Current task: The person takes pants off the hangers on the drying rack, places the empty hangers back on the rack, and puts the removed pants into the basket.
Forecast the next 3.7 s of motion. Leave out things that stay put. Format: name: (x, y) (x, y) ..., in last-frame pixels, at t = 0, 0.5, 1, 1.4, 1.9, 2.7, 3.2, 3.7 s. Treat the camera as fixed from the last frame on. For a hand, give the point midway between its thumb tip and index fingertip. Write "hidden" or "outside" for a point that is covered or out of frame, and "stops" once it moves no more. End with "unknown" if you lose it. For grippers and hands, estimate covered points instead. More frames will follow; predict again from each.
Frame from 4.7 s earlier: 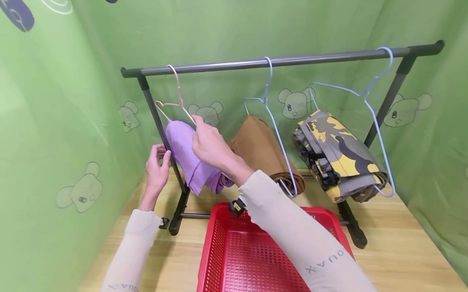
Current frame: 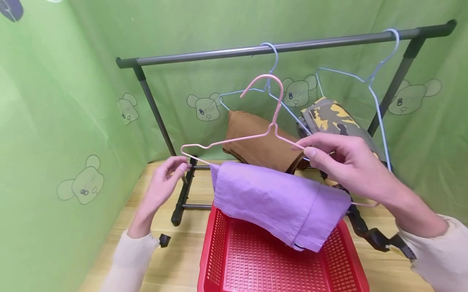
purple pants: (278, 203) (278, 203) (276, 204) (277, 206) (277, 212) (277, 213) (275, 214) (263, 214)
pink hanger: (273, 127) (277, 126) (273, 129) (267, 131) (267, 134) (269, 129) (271, 130) (259, 146)
left hand: (201, 163) (231, 178) (237, 181) (242, 183) (243, 195) (245, 194) (247, 198) (238, 194)
right hand: (311, 151) (315, 150) (311, 152) (305, 153) (306, 156) (306, 153) (305, 155) (295, 165)

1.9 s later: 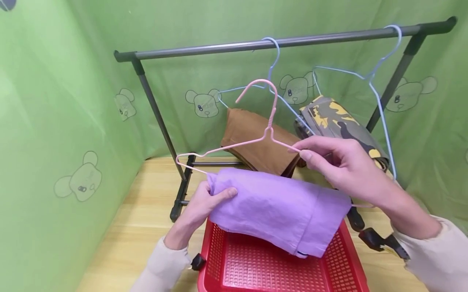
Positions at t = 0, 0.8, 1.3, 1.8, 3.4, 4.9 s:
purple pants: (278, 208) (277, 210) (276, 211) (264, 210) hidden (252, 237)
pink hanger: (269, 130) (271, 125) (273, 126) (261, 142) (257, 144) (220, 74)
right hand: (308, 152) (308, 149) (307, 152) (296, 161) (291, 164) (246, 105)

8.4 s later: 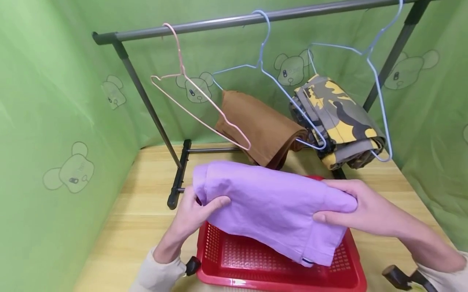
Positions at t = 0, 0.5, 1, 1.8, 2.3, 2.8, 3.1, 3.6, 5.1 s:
purple pants: (272, 209) (288, 219) (294, 221) (279, 214) (273, 217) (271, 223) (271, 225) (273, 228) (273, 230)
left hand: (234, 200) (238, 184) (252, 188) (248, 193) (252, 198) (250, 203) (250, 206) (249, 209) (231, 176)
right hand: (322, 205) (341, 211) (343, 208) (320, 194) (308, 199) (306, 204) (305, 206) (308, 209) (294, 92)

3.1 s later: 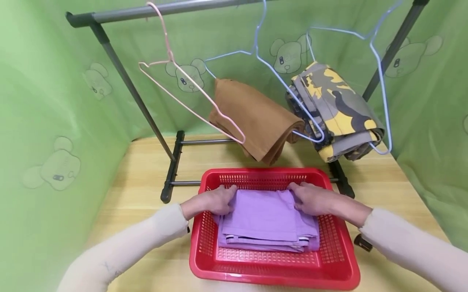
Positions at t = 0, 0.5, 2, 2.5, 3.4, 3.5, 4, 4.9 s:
left hand: (245, 200) (245, 203) (225, 170) (180, 138) (161, 110) stops
right hand: (301, 199) (304, 203) (292, 81) (283, 69) (280, 71) (280, 71) (283, 67) unknown

